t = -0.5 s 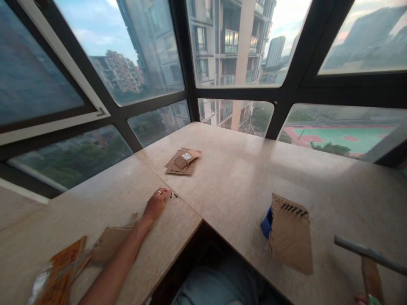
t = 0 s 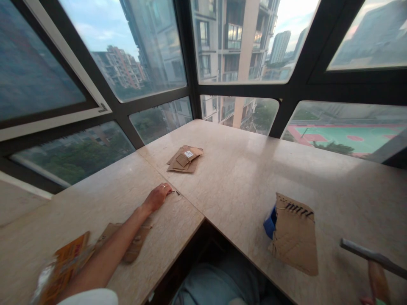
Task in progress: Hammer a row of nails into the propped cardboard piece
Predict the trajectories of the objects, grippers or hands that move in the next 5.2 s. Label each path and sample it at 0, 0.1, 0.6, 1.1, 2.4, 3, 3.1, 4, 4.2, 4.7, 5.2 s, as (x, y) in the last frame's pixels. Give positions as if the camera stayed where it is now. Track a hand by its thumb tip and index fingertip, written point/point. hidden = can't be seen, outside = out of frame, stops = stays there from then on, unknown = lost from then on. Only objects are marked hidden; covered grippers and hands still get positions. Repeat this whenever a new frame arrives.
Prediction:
wooden-handled hammer: hidden hidden (376, 286) (381, 289) (379, 290) (404, 274) (398, 260) (332, 222) (323, 226) (330, 226) (324, 231)
small dark nail: (171, 192) (171, 192) (218, 187) (282, 195) (288, 200) (289, 199) (290, 199) (291, 199) stops
left hand: (170, 191)/(171, 194) (169, 191)/(170, 194) (220, 193)/(218, 189) (281, 198)/(281, 198) (280, 199)/(285, 202) (278, 200)/(285, 203) (278, 200)/(285, 203) (282, 201)/(286, 204) stops

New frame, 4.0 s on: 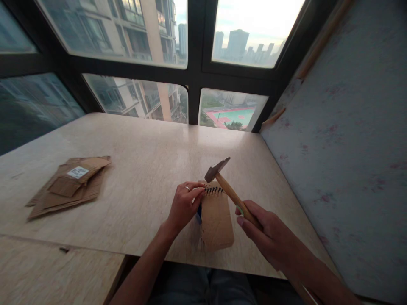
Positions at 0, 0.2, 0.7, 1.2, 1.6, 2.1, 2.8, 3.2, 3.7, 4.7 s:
wooden-handled hammer: (234, 197) (231, 203) (234, 201) (232, 206) (236, 200) (252, 206) (246, 210) (250, 207) (241, 211) (254, 214)
left hand: (203, 192)/(206, 192) (203, 192)/(206, 193) (204, 193)/(207, 193) (204, 193)/(208, 193) (205, 192)/(209, 193) (206, 193)/(208, 188) (204, 207)/(197, 190) (202, 196)/(201, 188) (207, 200)/(203, 184) (212, 205)/(208, 192)
right hand: (238, 218)/(238, 224) (236, 216)/(238, 224) (237, 222)/(237, 230) (238, 224)/(239, 231) (242, 222)/(241, 229) (242, 217)/(246, 222) (234, 222)/(236, 223) (238, 217)/(241, 222) (230, 222)/(232, 223) (239, 221)/(244, 224)

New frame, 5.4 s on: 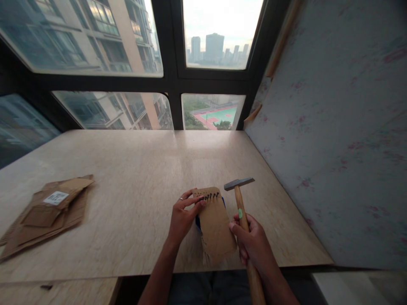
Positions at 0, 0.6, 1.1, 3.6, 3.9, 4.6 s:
wooden-handled hammer: (242, 212) (245, 204) (233, 206) hidden hidden (267, 228)
small dark nail: (46, 287) (46, 287) (46, 287) (71, 257) (125, 223) (191, 195)
left hand: (204, 201)/(203, 197) (205, 201)/(205, 198) (206, 202)/(205, 196) (72, 263)/(84, 249) (130, 227)/(132, 224) (193, 197)/(192, 200)
right hand: (230, 222)/(236, 220) (247, 221)/(248, 235) (235, 224)/(234, 235) unknown

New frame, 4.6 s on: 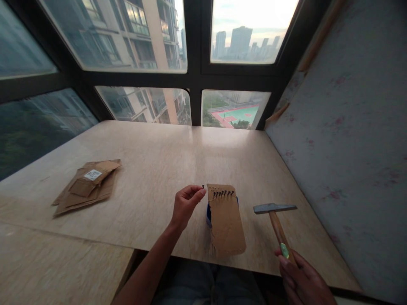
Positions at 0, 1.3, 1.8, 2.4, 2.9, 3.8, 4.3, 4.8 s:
wooden-handled hammer: (280, 235) (277, 222) (236, 212) (241, 208) (265, 212) (261, 221) stops
small dark nail: (203, 187) (213, 194) (212, 196) (214, 196) (212, 195) (212, 195) (214, 193) (216, 193)
left hand: (206, 190)/(203, 193) (210, 196)/(213, 196) (210, 197)/(214, 197) (211, 197)/(214, 197) (207, 202)/(206, 190) (212, 211)/(207, 195) (220, 197)/(219, 189) (221, 195)/(221, 192)
right hand: (278, 252)/(273, 253) (277, 245)/(270, 245) (242, 229)/(242, 237) (246, 228)/(242, 231) (255, 227)/(258, 227) (246, 231)/(250, 233) (247, 228)/(251, 230) (248, 227)/(253, 229)

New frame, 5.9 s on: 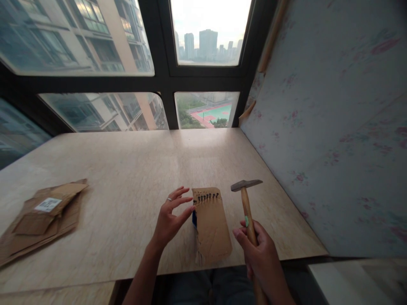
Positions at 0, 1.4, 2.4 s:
wooden-handled hammer: (247, 213) (220, 213) (222, 212)
right hand: (236, 225)/(240, 225) (225, 231)/(226, 239) (227, 230)/(227, 240)

